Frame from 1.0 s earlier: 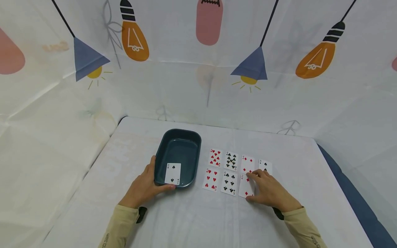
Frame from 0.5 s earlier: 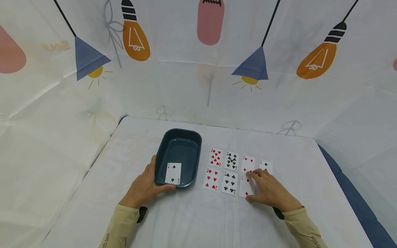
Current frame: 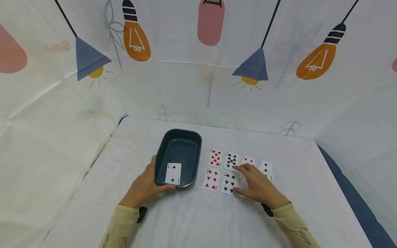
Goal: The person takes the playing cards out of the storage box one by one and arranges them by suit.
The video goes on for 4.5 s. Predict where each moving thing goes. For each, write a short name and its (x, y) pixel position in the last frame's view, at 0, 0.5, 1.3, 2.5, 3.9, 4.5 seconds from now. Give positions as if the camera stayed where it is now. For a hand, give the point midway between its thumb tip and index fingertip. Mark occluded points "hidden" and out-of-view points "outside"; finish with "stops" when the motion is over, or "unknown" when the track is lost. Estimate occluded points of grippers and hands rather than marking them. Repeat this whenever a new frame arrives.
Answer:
right hand: (235, 181) (217, 176) (199, 164) (174, 171) (171, 174) (170, 173)

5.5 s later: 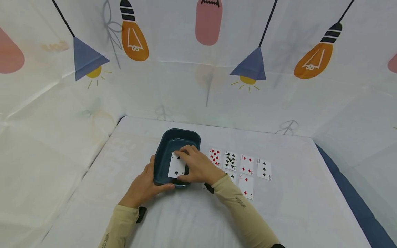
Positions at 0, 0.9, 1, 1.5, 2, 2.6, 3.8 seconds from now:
two of spades playing card: (177, 165) (197, 162) (201, 164) (223, 167) (244, 172) (256, 180) (264, 190)
right hand: (175, 166) (196, 165) (200, 166) (223, 169) (245, 174) (258, 182) (265, 194)

